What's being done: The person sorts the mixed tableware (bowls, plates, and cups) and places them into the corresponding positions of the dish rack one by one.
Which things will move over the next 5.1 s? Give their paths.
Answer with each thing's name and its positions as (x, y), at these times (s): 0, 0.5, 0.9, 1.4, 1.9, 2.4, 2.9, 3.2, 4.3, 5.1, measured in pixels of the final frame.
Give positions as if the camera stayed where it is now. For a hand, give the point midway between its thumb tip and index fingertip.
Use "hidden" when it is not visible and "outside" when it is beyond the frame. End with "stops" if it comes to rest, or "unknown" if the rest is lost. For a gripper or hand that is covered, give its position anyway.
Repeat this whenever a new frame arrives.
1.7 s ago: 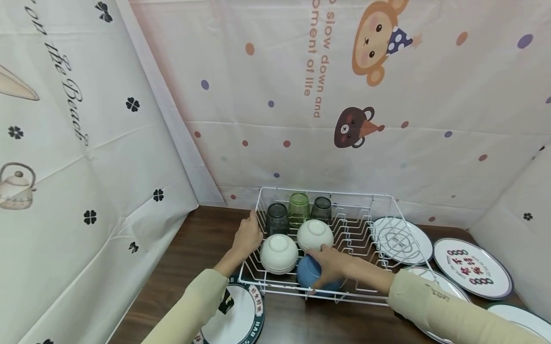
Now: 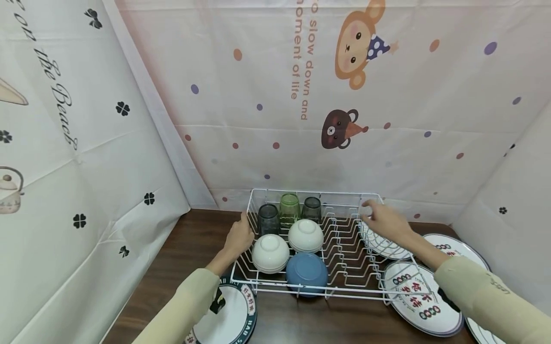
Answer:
white plate with teal lettered rim: (221, 314) (221, 314) (221, 314) (221, 314) (221, 314) (218, 312) (216, 305) (215, 294) (223, 202) (290, 193)
left hand: (247, 221) (247, 222) (247, 222) (229, 234) (209, 285) (207, 288) (201, 282) (195, 275) (197, 217) (265, 196)
right hand: (365, 213) (401, 224) (399, 224) stops

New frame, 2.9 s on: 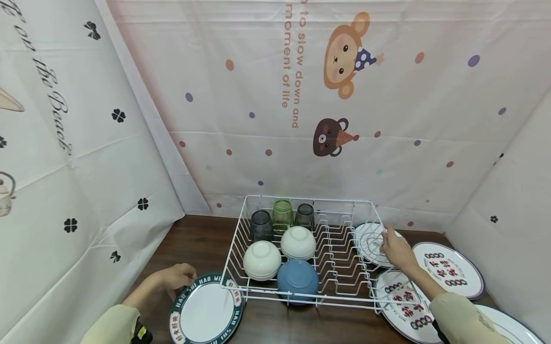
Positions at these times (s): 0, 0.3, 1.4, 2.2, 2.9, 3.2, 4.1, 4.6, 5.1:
white plate with teal lettered rim: (207, 312) (205, 300) (215, 207) (281, 199) (296, 207) (296, 208) (301, 215) (302, 213) (322, 199)
left hand: (192, 287) (186, 280) (190, 222) (257, 202) (269, 205) (268, 205) (274, 211) (275, 214) (251, 229)
right hand: (389, 231) (388, 231) (389, 231) (389, 233) (387, 224) (366, 199) (331, 205) (332, 205) (351, 193)

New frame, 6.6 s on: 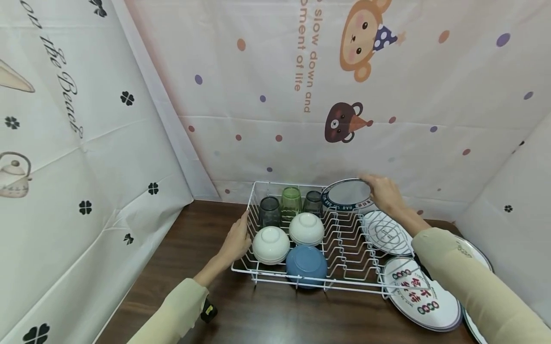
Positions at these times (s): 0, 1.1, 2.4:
white plate with teal lettered rim: (349, 194) (342, 204) (345, 208)
right hand: (369, 180) (358, 190) (363, 198)

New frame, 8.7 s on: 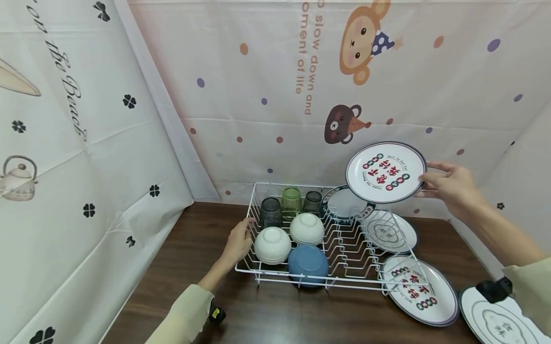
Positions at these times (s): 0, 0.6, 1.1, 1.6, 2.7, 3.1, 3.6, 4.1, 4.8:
white plate with red characters: (386, 173) (373, 190) (357, 198) (358, 205) (342, 220) (341, 220) (339, 215) (330, 204) (345, 192)
left hand: (252, 228) (254, 228) (249, 223) (251, 224) (310, 210) (312, 209) (313, 206) (306, 196) (325, 183)
right hand: (427, 169) (414, 184) (397, 188) (397, 194) (377, 205) (377, 208) (374, 204) (406, 202) (395, 224)

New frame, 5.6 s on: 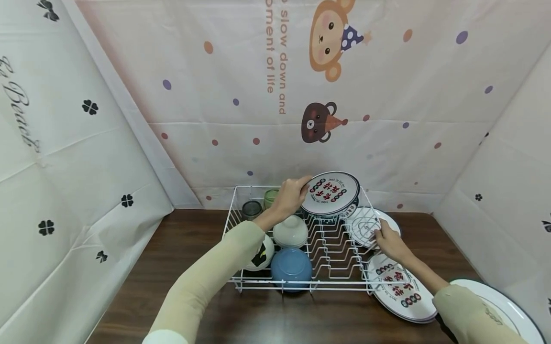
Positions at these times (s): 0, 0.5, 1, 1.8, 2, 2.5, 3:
white plate with red characters: (330, 194) (331, 199) (332, 204) (329, 208) (329, 212) stops
left hand: (314, 181) (317, 186) (318, 189) (316, 194) (317, 200) (319, 200) (314, 199)

